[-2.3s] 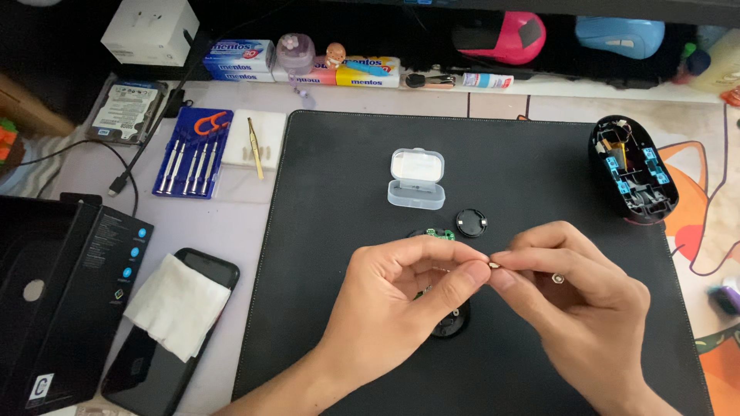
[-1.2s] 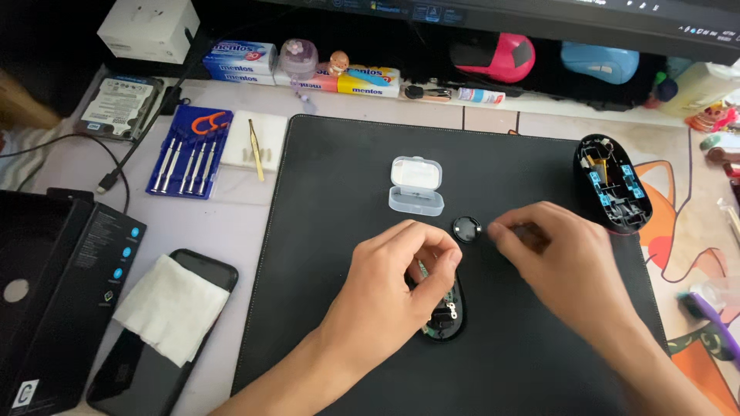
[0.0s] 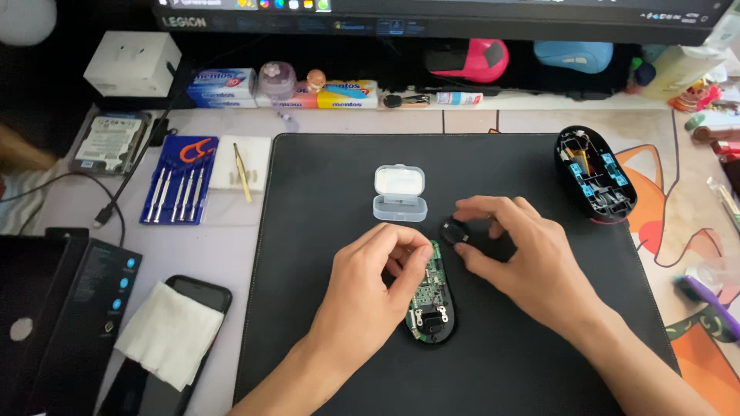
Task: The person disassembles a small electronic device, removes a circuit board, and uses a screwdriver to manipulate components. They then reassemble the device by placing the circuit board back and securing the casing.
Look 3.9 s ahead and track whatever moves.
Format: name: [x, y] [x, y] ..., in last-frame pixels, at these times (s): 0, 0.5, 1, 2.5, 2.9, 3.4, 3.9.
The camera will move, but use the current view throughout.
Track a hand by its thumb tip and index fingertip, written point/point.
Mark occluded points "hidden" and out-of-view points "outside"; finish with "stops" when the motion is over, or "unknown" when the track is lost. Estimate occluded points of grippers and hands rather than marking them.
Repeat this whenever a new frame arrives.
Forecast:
round black cover: [454, 232] [456, 256] [455, 259] [478, 244] stops
small silver precision screwdriver: hidden [483, 252] [481, 255] hidden hidden [554, 225] [488, 284]
left hand: [426, 250]/[427, 256] [456, 277]/[457, 272] [456, 278]/[461, 268] [474, 296]/[474, 255] [479, 305]/[477, 260] [427, 349]/[442, 247] [411, 339]/[427, 303]
right hand: [462, 253]/[458, 208] [461, 271]/[474, 235] [459, 273]/[473, 239] [500, 256]/[483, 243] [502, 254]/[485, 245] [546, 230]/[518, 226] [462, 300]/[466, 287]

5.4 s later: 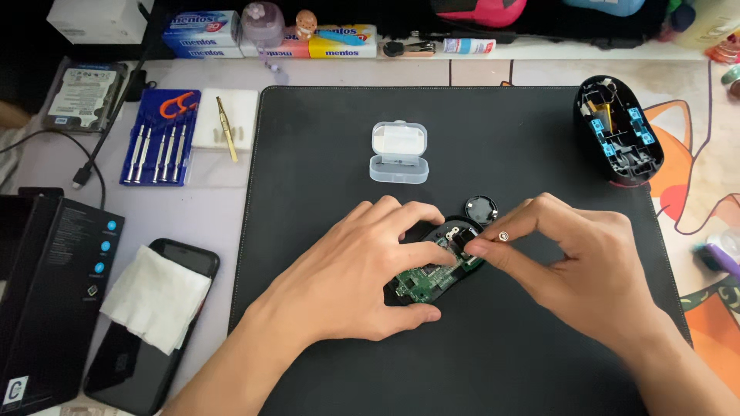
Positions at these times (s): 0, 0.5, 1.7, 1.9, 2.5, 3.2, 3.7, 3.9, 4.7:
small silver precision screwdriver: [501, 237] [503, 236] [507, 244] [507, 238] [504, 246] [506, 242] [503, 247] [507, 243] [518, 231]
right hand: [473, 249]/[500, 244] [472, 252]/[504, 249] [477, 256]/[511, 256] [475, 247]/[512, 251] [474, 258]/[507, 259] [472, 246]/[514, 252] [492, 246]/[482, 255] [493, 252]/[470, 250] [493, 246]/[506, 241]

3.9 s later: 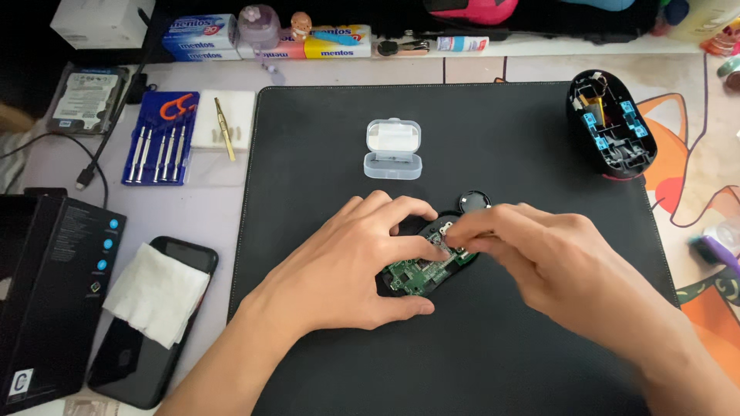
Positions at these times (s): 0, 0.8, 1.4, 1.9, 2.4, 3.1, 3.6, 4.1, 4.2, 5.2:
small silver precision screwdriver: [496, 235] [507, 223] [502, 222] [503, 218] [501, 224] [499, 228] [497, 225] [495, 226] [498, 224] [497, 234]
left hand: [429, 310]/[443, 263] [432, 309]/[447, 258] [433, 303]/[456, 255] stops
right hand: [481, 244]/[460, 242] [483, 238]/[496, 234] [482, 234]/[488, 233] [490, 228]/[480, 232] [485, 237]/[490, 233] [484, 234]/[484, 239] [482, 233]/[484, 235] [481, 236]/[485, 238] [485, 233]/[486, 235] [479, 242]/[483, 242]

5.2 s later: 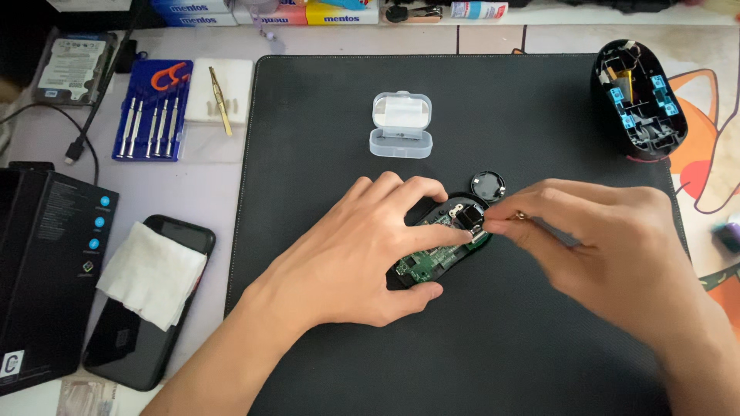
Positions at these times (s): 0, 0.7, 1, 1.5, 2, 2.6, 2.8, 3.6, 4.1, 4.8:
left hand: [437, 290]/[468, 240] [436, 289]/[463, 244] [438, 289]/[470, 240] [440, 286]/[471, 241] [441, 289]/[469, 243] [439, 288]/[472, 239] [439, 289]/[468, 242] [435, 291]/[464, 244] [430, 289]/[461, 242] [428, 275]/[446, 242]
right hand: [494, 225]/[498, 226] [505, 219]/[478, 192] [500, 224]/[491, 203] [491, 228]/[478, 199] [516, 217]/[483, 177] [517, 237]/[494, 225] [513, 230]/[492, 233] [484, 237]/[490, 236] [515, 231]/[519, 215] [497, 180]/[495, 177]

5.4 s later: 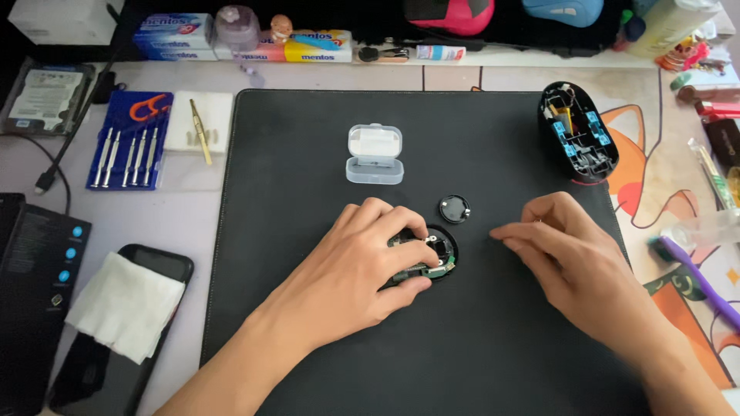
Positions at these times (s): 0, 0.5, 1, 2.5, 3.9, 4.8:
small silver precision screwdriver: hidden hidden [543, 263] [486, 271] [531, 275] [480, 262]
left hand: [426, 283]/[432, 264] [424, 288]/[419, 268] [424, 288]/[426, 256] [423, 285]/[415, 277] [424, 287]/[421, 253] [436, 263]/[432, 243]
right hand: [518, 244]/[497, 234] [511, 260]/[503, 246] [444, 282]/[439, 263] [491, 276]/[491, 272] [528, 278]/[554, 303] [489, 269]/[513, 285]

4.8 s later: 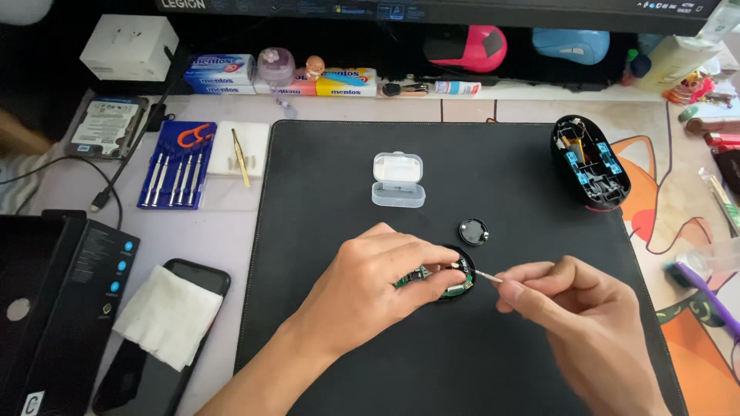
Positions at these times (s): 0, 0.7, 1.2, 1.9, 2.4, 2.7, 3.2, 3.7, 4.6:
round black cover: [472, 232] [472, 232] [472, 232] [472, 232] [484, 230] [482, 231] [478, 247] [452, 266] [468, 277]
small silver precision screwdriver: [499, 281] [515, 297] [508, 297] [495, 297] [520, 233] [516, 233] [517, 249] [480, 274] [490, 273]
left hand: [459, 281]/[456, 262] [460, 290]/[470, 282] [465, 277]/[470, 279] [462, 268]/[460, 273] [443, 248]/[439, 247] [441, 245]/[439, 249] [446, 236]/[450, 237] [425, 246]/[442, 249] [459, 261]/[459, 263]
right hand: [508, 289]/[531, 304] [506, 300]/[499, 313] [506, 302]/[502, 318] [499, 307]/[494, 322] [508, 238]/[505, 234] [505, 236]/[501, 236] [508, 253]/[504, 256] [477, 287]/[479, 267] [504, 279]/[496, 276]

